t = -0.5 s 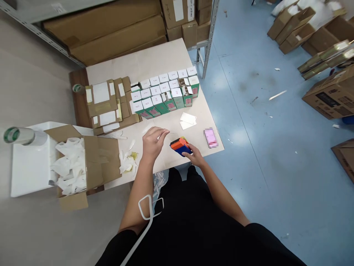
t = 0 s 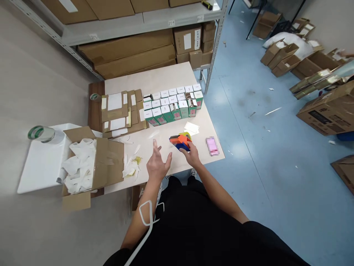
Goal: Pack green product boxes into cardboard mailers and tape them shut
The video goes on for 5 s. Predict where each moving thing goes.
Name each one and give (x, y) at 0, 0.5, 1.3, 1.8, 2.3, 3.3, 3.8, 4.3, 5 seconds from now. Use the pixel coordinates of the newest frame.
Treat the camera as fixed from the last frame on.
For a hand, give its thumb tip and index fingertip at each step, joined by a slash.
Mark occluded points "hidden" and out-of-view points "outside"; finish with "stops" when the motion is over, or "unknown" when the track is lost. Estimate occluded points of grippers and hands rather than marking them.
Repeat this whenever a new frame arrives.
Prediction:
orange and blue tape dispenser with yellow roll: (181, 141) (195, 145) (198, 152) (154, 147) (80, 163) (38, 176) stops
left hand: (170, 154)/(158, 142) (147, 163)/(140, 152) (142, 164)/(139, 153) (113, 166)/(114, 158) (31, 204)/(36, 194) (30, 185)/(35, 176) (101, 147)/(102, 139) (130, 131)/(130, 125) (148, 128)/(147, 118)
right hand: (181, 148)/(184, 145) (194, 151)/(195, 148) (195, 158)/(196, 154) (151, 154)/(154, 150) (83, 171)/(82, 165) (70, 162)/(60, 156) (128, 137)/(125, 129) (156, 129)/(155, 122) (151, 129)/(151, 120)

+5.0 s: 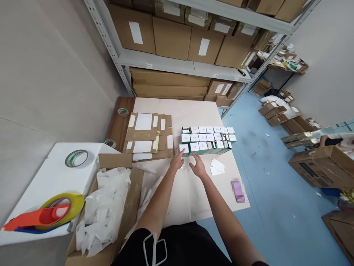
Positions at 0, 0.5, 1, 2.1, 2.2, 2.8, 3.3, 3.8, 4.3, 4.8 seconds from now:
green product box with white lid: (184, 150) (181, 155) (187, 173) (182, 189) stops
left hand: (183, 160)/(184, 149) (180, 163)/(183, 152) (186, 181)/(187, 171) (181, 191)/(177, 180) (182, 190)/(178, 178) (178, 194)/(182, 183) (180, 194)/(183, 182) (175, 178)/(171, 173) (177, 186)/(178, 179) (175, 186)/(174, 177)
right hand: (190, 163)/(191, 153) (185, 163)/(183, 153) (192, 183)/(188, 171) (188, 202)/(185, 184) (186, 204)/(186, 184) (182, 202)/(188, 186) (185, 201)/(188, 183) (184, 201)/(185, 186) (184, 198)/(185, 185) (185, 187)/(184, 188)

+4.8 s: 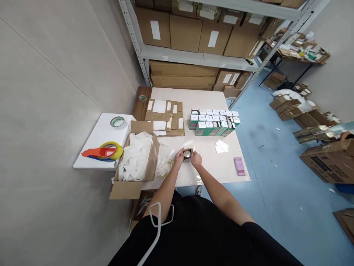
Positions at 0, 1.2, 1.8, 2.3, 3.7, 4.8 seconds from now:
green product box with white lid: (188, 155) hidden (194, 163) (194, 163) (194, 163) (191, 160)
pink bottle with silver cap: (188, 154) (190, 152) (199, 139) (193, 142) (192, 138) (190, 152)
right hand: (191, 154)/(191, 156) (187, 154)/(191, 148) (200, 129)/(206, 119) (196, 153)/(195, 128) (190, 150)/(202, 127) (194, 164)/(191, 155)

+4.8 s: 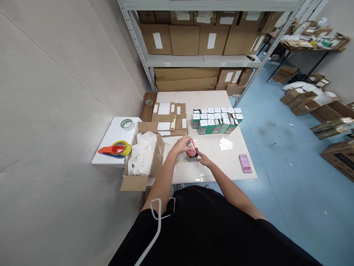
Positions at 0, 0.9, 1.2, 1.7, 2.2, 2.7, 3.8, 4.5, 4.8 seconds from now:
green product box with white lid: (193, 156) (192, 154) (192, 154) (193, 155) (192, 154) (190, 150) (185, 145) stops
left hand: (190, 149)/(193, 143) (185, 150)/(184, 147) (192, 154)/(189, 147) (191, 158)/(193, 152) (191, 157)/(193, 152) (187, 154)/(189, 147) (117, 154)/(95, 146) unknown

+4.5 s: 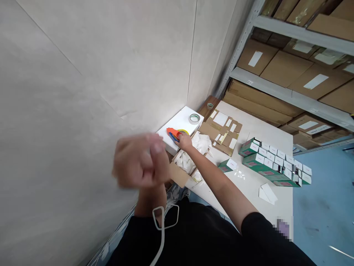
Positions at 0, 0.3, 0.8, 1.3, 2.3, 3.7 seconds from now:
orange and blue tape dispenser with yellow roll: (177, 134) (180, 138) (236, 153) (268, 204) (285, 230) (285, 230)
right hand: (175, 141)/(177, 137) (181, 143)/(181, 139) (234, 163)/(232, 160) (261, 206)/(260, 205) (262, 185)/(260, 178) (218, 136)/(219, 131)

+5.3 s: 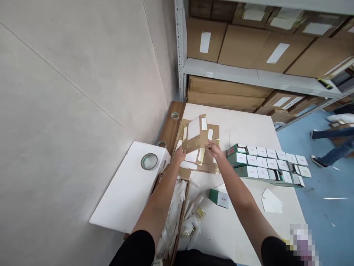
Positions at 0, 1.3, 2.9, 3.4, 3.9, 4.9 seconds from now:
brown cardboard mailer with white labels: (195, 133) (259, 166) (256, 229) (249, 221) (241, 221) (244, 226)
left hand: (185, 151)/(182, 146) (249, 201)/(238, 178) unknown

